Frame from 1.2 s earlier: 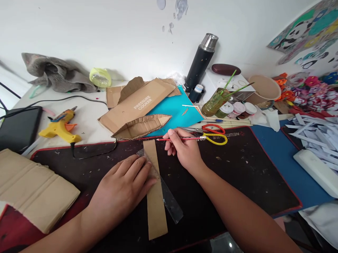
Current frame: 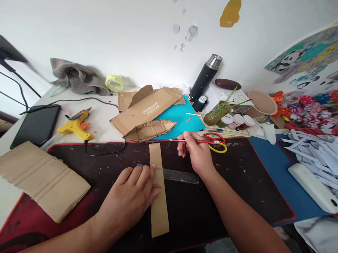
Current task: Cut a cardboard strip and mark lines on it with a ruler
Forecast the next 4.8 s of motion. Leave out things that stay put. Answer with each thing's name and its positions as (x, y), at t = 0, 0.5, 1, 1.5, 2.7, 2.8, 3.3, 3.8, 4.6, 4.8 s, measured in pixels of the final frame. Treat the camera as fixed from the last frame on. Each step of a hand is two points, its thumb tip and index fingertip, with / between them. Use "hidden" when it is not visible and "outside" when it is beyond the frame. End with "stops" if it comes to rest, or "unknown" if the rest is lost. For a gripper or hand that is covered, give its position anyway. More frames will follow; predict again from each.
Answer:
clear plastic ruler: (167, 174) (165, 172) (167, 165) (168, 164) stops
red pencil: (194, 141) (191, 153) (193, 142) (191, 143) (189, 140) (189, 140) (190, 140) (191, 140) (175, 152) (173, 153)
left hand: (158, 185)/(155, 166) (156, 187)/(160, 172) (154, 188)/(162, 172) stops
right hand: (183, 130)/(178, 140) (179, 142)/(174, 151) (181, 131)/(177, 140) (179, 132)/(173, 141) (178, 130)/(174, 139) (178, 130)/(174, 139) (179, 130)/(174, 139) (179, 129)/(174, 139) (158, 145)/(159, 157) (156, 147)/(157, 159)

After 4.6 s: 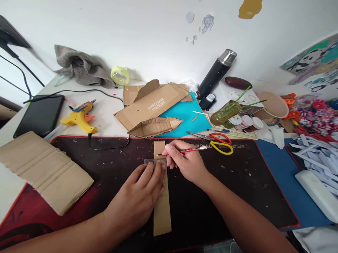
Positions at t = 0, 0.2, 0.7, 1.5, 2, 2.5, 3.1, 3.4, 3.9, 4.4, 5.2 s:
clear plastic ruler: (173, 161) (172, 161) (173, 162) (172, 162) (173, 162) (172, 162) (174, 170) (173, 177) (170, 180) (164, 180) (169, 184)
red pencil: (182, 151) (180, 152) (179, 152) (178, 151) (179, 152) (191, 154) (195, 142) (198, 141) (199, 144) (198, 145) (187, 148)
left hand: (162, 186)/(166, 169) (163, 187)/(167, 169) (162, 186)/(167, 169) (162, 186)/(167, 168) (161, 185)/(166, 168) (159, 186)/(166, 169) (154, 188)/(169, 172) (162, 182)/(166, 174) (160, 175)/(164, 164) (162, 173)/(164, 158) (166, 180)/(162, 164)
right hand: (165, 143)/(165, 156) (163, 145)/(163, 158) (162, 145)/(163, 157) (161, 146)/(162, 157) (162, 147)/(163, 158) (175, 147)/(176, 159) (183, 131)/(178, 144) (189, 128)/(182, 139) (192, 130)/(184, 141) (189, 132)/(182, 144) (177, 141)/(170, 142)

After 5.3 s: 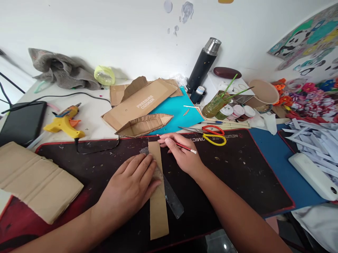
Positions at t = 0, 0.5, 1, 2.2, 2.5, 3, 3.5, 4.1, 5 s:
left hand: (158, 178)/(156, 162) (160, 180)/(163, 165) (158, 178)/(158, 157) (156, 174)/(157, 153) stops

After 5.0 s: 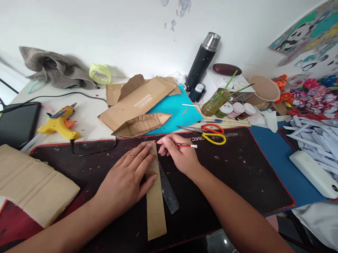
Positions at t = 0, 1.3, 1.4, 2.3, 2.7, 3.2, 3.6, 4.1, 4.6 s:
clear plastic ruler: (160, 177) (160, 177) (160, 177) (160, 178) (160, 177) (160, 176) (161, 176) (165, 180) (169, 177)
red pencil: (176, 144) (174, 145) (173, 145) (171, 147) (172, 152) (179, 163) (189, 166) (174, 152) (169, 151)
left hand: (155, 172)/(157, 153) (154, 172)/(157, 152) (155, 173)/(158, 152) (155, 172)/(158, 150) (154, 172)/(156, 152) (155, 172)/(156, 153) (155, 172)/(154, 154) (157, 177)/(151, 159) (158, 185)/(157, 165)
right hand: (163, 137)/(158, 145) (161, 138)/(156, 146) (161, 138)/(156, 146) (156, 140)/(155, 150) (157, 145)/(158, 156) (165, 154)/(162, 165) (176, 157)/(168, 165) (162, 150)/(155, 147) (158, 148)/(149, 145)

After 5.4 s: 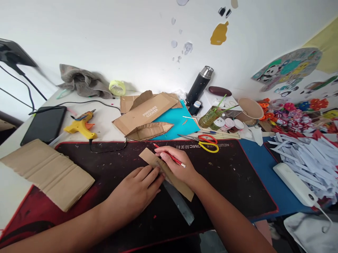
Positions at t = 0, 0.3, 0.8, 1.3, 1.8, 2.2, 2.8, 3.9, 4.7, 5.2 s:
clear plastic ruler: (172, 192) (168, 188) (157, 184) (157, 186) (156, 184) (156, 184) (156, 182) stops
left hand: (158, 185)/(165, 175) (153, 185)/(160, 172) (141, 177)/(155, 168) (149, 187)/(153, 168) (151, 186)/(150, 167) (150, 185)/(149, 168) (151, 184)/(148, 166) stops

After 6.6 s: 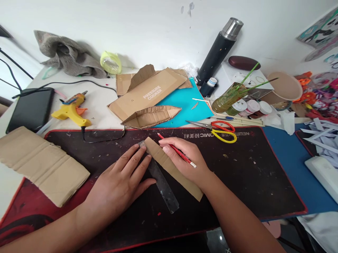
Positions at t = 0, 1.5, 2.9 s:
red pencil: (177, 150) (166, 148) (169, 160)
right hand: (164, 147)/(157, 145) (150, 141)/(147, 150) (153, 153)/(151, 163)

